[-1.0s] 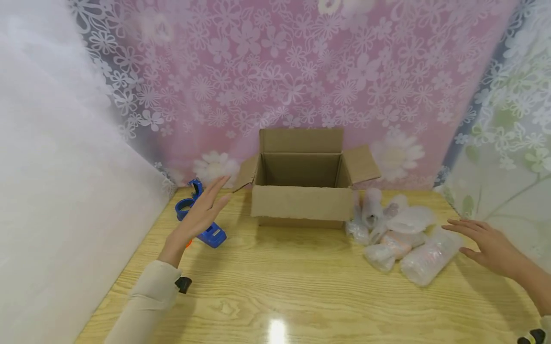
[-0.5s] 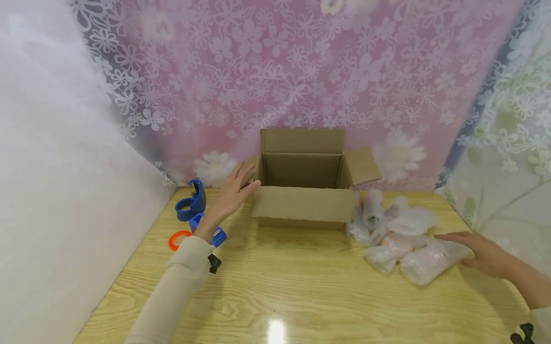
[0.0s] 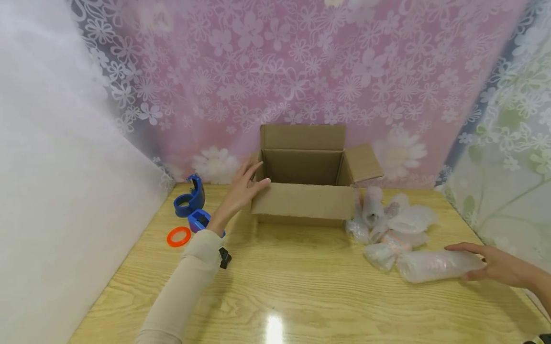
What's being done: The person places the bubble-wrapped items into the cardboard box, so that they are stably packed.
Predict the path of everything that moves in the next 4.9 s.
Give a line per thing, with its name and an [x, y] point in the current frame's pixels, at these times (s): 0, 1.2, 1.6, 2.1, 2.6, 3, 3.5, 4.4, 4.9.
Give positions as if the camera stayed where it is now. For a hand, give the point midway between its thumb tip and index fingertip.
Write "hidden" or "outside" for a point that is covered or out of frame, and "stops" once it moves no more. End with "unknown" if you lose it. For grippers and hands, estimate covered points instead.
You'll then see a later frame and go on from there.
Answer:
bubble-wrapped pink cylinder: [440, 265] [430, 244] [401, 203] [359, 168] [323, 168] [311, 172] [300, 176] hidden hidden
right hand: [454, 257] [449, 240] [424, 200] [379, 168] [342, 168] [330, 171] [318, 176] [328, 167] [348, 158]

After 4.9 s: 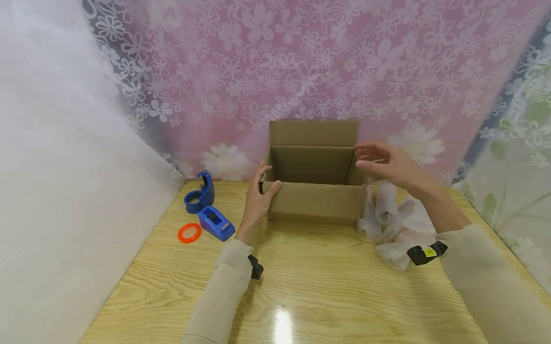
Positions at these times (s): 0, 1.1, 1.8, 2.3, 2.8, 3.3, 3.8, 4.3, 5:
bubble-wrapped round orange item: [403, 249] [403, 249] [403, 249] [403, 249] [410, 245] [408, 249] [402, 254] [400, 244] [409, 220]
right hand: [362, 156] [439, 189] [447, 227] [438, 232] [433, 240] [423, 244] [417, 247] [418, 238] [435, 211]

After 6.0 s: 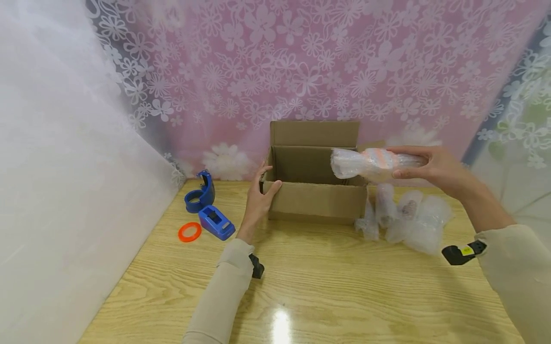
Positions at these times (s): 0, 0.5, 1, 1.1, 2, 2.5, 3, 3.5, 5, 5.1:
bubble-wrapped round orange item: [377, 163] [342, 167] [324, 168] [322, 168] [311, 170] [312, 170] [311, 176] [317, 179] stops
right hand: [395, 162] [360, 164] [339, 164] [337, 165] [326, 166] [326, 166] [325, 164] [326, 162] [409, 154] [415, 158]

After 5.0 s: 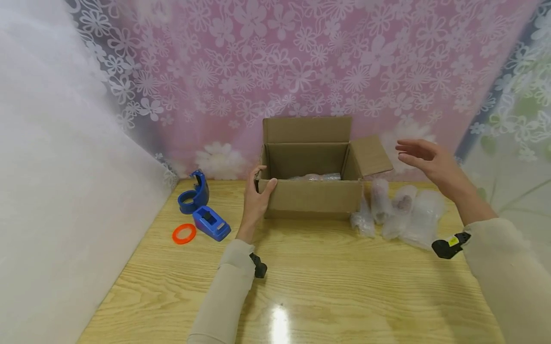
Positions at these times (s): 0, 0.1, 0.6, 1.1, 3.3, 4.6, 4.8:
long flat white bubble-wrapped item: [424, 218] [424, 218] [424, 218] [424, 218] [442, 190] [389, 136] [372, 136]
right hand: [404, 150] [409, 154] [437, 181] [450, 214] [455, 190] [412, 135] [395, 133]

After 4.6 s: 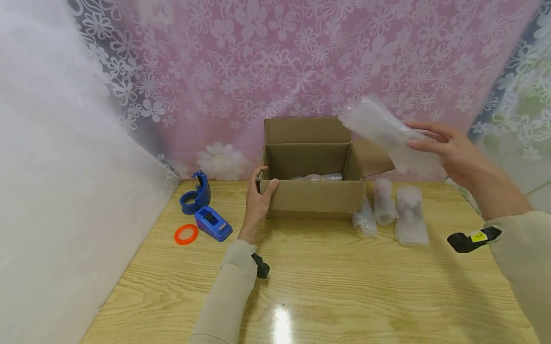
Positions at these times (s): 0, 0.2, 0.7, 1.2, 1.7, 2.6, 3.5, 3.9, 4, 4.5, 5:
long flat white bubble-wrapped item: [390, 136] [373, 136] [341, 139] [315, 153] [308, 161] [305, 166] [295, 178] stops
right hand: [413, 134] [396, 133] [362, 137] [333, 150] [327, 159] [324, 165] [324, 169] [326, 166] [326, 164] [334, 153] [376, 140]

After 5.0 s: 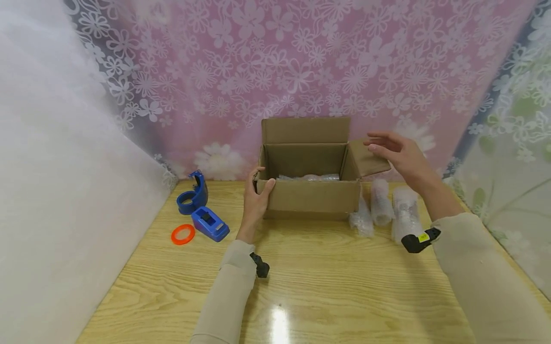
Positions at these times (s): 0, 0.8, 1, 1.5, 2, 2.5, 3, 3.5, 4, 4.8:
bubble-wrapped dark gray item: [406, 212] [406, 212] [406, 212] [406, 212] [411, 212] [422, 208] [434, 184] [427, 158] [403, 142] [347, 142]
right hand: [373, 141] [412, 164] [418, 176] [426, 206] [420, 214] [435, 204] [446, 178] [442, 150] [416, 135] [363, 136]

